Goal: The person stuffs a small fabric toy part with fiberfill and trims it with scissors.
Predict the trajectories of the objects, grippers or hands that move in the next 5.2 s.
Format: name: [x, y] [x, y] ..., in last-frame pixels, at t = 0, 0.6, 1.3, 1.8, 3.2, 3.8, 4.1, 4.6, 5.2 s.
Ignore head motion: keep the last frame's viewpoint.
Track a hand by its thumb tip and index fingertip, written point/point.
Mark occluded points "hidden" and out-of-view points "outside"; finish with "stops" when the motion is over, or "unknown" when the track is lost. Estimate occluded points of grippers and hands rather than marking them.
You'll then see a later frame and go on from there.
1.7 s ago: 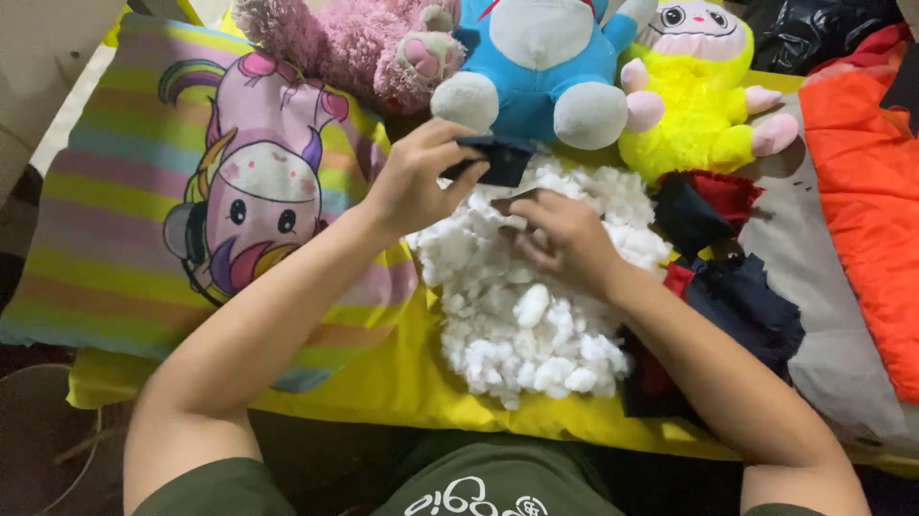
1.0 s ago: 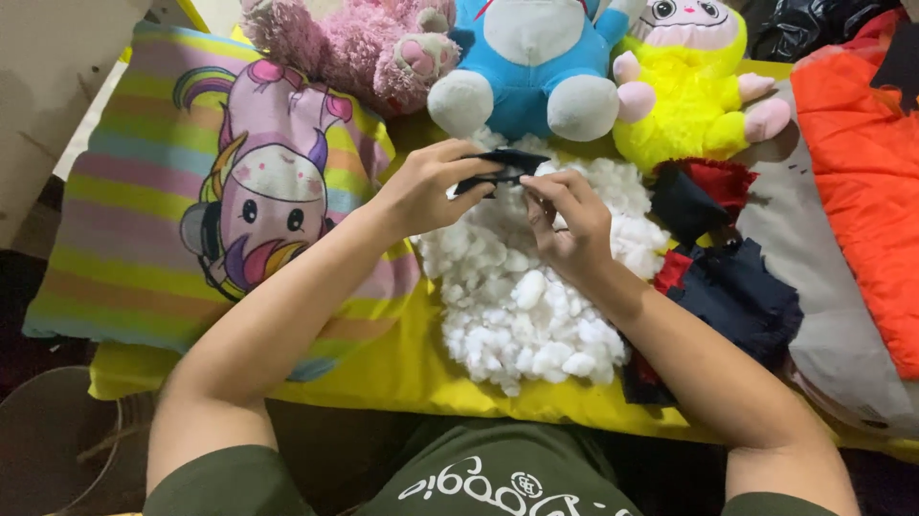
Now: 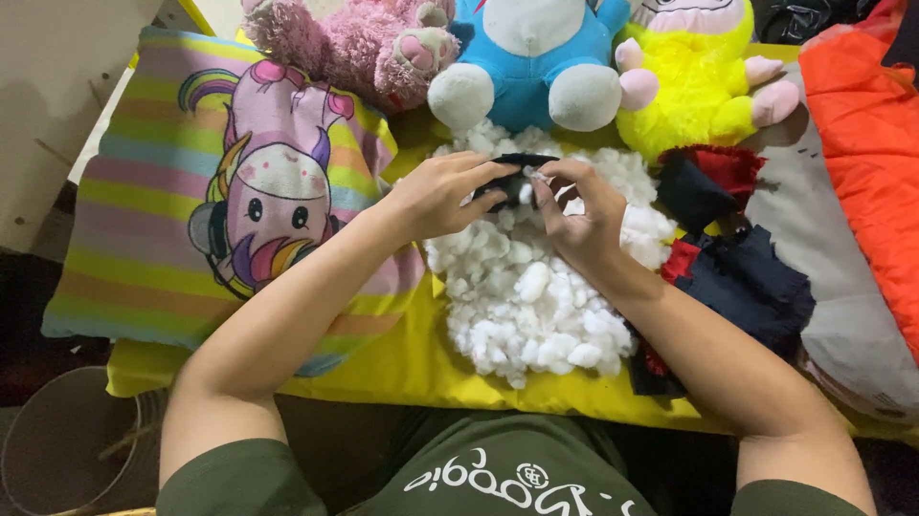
left hand: [504, 192]/[512, 173] [501, 193]/[507, 171] [498, 197]/[507, 169] [494, 200]/[504, 178] [508, 199]/[527, 163] [506, 203]/[522, 169] [496, 198]/[516, 166] [488, 207]/[515, 168] [496, 205]/[498, 184]
right hand: [537, 176]/[540, 173] [517, 189]/[511, 189] [527, 187]/[519, 183] [508, 201]/[509, 175] [522, 174]/[523, 181] [505, 191]/[509, 188] [495, 201]/[494, 190] [490, 215]/[495, 195] [506, 200]/[504, 186]

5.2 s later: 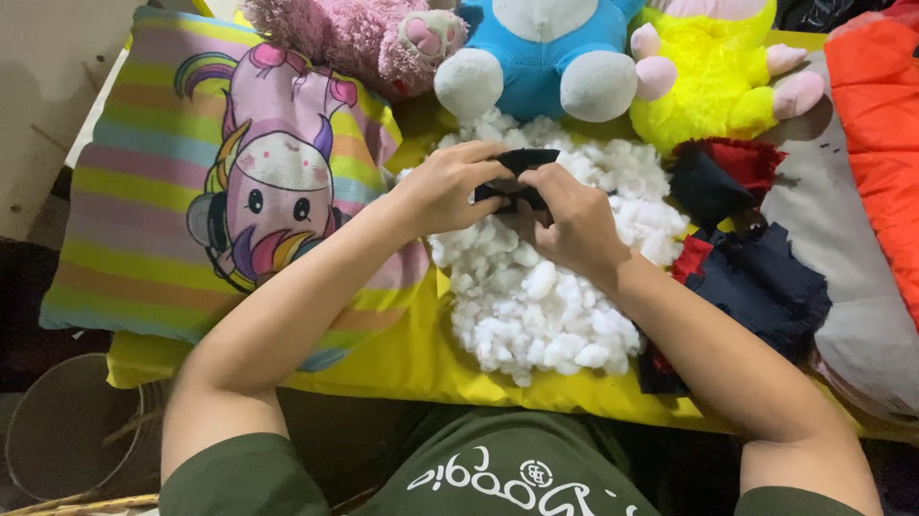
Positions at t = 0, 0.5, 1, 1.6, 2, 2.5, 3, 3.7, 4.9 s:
small dark navy fabric toy part: [515, 173] [518, 164] [516, 166] [517, 178] [513, 176] [516, 169] [485, 132] [508, 165] [513, 174]
left hand: [502, 200]/[504, 178] [499, 181]/[508, 174] [499, 184]/[502, 166] [496, 197]/[498, 196] [494, 198]/[496, 186] [496, 200]/[506, 178] [485, 154]/[495, 118] [502, 187]/[518, 150] [493, 197]/[501, 181]
right hand: [512, 195]/[510, 180] [522, 186]/[524, 178] [543, 198]/[526, 181] [536, 221]/[519, 197] [512, 208]/[516, 199] [536, 191]/[526, 182] [513, 205]/[516, 165] [540, 165]/[539, 167] [518, 196]/[521, 201]

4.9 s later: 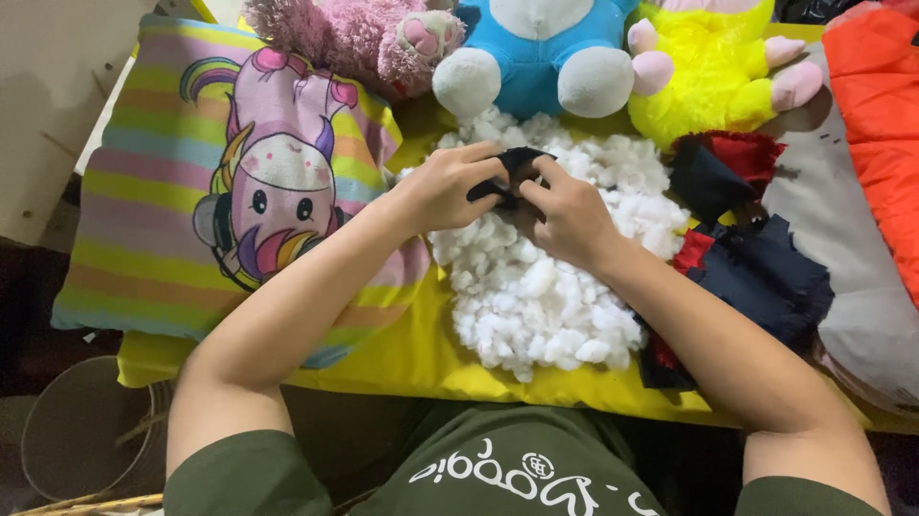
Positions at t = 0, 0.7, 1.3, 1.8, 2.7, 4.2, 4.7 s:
small dark navy fabric toy part: [514, 173] [517, 172] [523, 173] [522, 169] [487, 107] [511, 154] [514, 160]
left hand: [495, 197]/[503, 181] [499, 192]/[500, 181] [504, 192]/[504, 186] [505, 187]/[501, 185] [475, 131]/[475, 114] [499, 174]/[502, 152] [492, 188]/[503, 157]
right hand: [520, 196]/[522, 200] [508, 199]/[521, 188] [511, 204]/[526, 204] [529, 202]/[521, 181] [538, 198]/[531, 179] [548, 166]/[562, 123] [532, 181]/[518, 172]

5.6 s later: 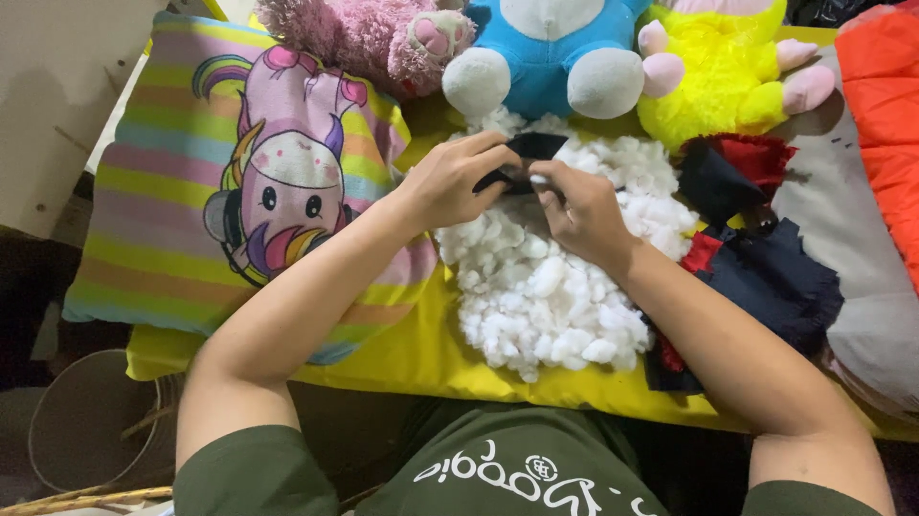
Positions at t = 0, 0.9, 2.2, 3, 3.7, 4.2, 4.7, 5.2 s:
small dark navy fabric toy part: [526, 158] [526, 158] [522, 170] [519, 176] [522, 172] [525, 171] [520, 164] [523, 160]
left hand: [500, 186]/[517, 163] [503, 177]/[519, 154] [515, 204]/[534, 163] [518, 207]/[538, 164] [512, 205]/[537, 164] [507, 210]/[535, 163] [516, 185]/[536, 150] [513, 184]/[522, 164]
right hand: [543, 185]/[525, 169] [543, 188]/[526, 180] [532, 202]/[514, 183] [539, 181]/[554, 174] [506, 209]/[512, 204] [501, 226]/[515, 205] [517, 188]/[518, 176] [522, 181]/[530, 181]

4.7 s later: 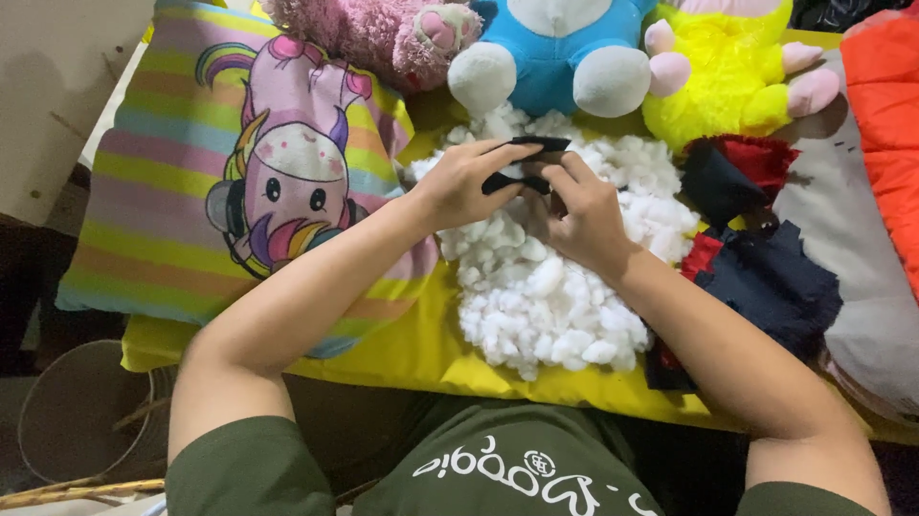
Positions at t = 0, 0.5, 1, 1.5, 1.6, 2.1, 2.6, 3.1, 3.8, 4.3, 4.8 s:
small dark navy fabric toy part: [524, 162] [527, 158] [526, 161] [501, 123] [492, 107] [498, 123] [517, 154] [522, 160] stops
tuft of white fiberfill: hidden hidden hidden hidden hidden [550, 127] [541, 155] [531, 163] hidden hidden hidden
left hand: [519, 183]/[540, 148] [516, 182]/[526, 162] [524, 177]/[524, 172] [507, 140]/[512, 122] [494, 126]/[494, 100] [500, 142]/[501, 120] [518, 174]/[528, 139] [517, 184]/[535, 143] [517, 180]/[530, 152] [515, 178]/[529, 151] [516, 174]/[533, 163]
right hand: [521, 186]/[521, 174] [526, 179]/[534, 179] [529, 176]/[537, 172] [559, 160]/[552, 134] [549, 165]/[552, 129] [541, 168]/[551, 129] [546, 166]/[548, 159] [548, 164]/[538, 152] [553, 188]/[556, 186] [541, 187]/[544, 170] [550, 175]/[549, 172]

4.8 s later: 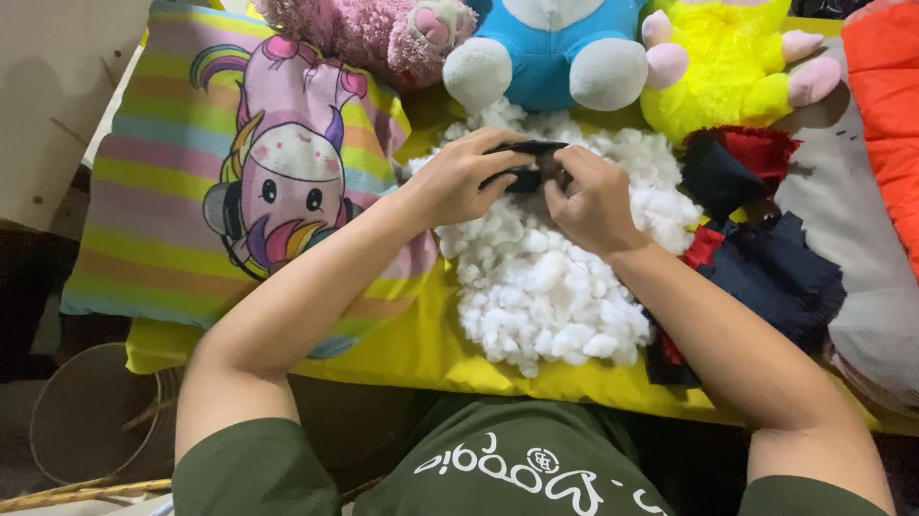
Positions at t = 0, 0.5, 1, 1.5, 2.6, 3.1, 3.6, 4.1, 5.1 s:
left hand: [513, 172]/[530, 161] [510, 173]/[521, 150] [510, 180]/[523, 155] [518, 184]/[529, 160] [512, 174]/[537, 150] [516, 172]/[536, 136] [512, 178]/[526, 158] [508, 188]/[514, 179] [507, 179]/[521, 153]
right hand: [548, 173]/[547, 170] [556, 168]/[544, 155] [521, 182]/[537, 178] [532, 174]/[541, 182] [517, 193]/[536, 178] [523, 179]/[540, 150] [529, 171]/[543, 157] [523, 191]/[534, 167] [523, 181]/[525, 154]

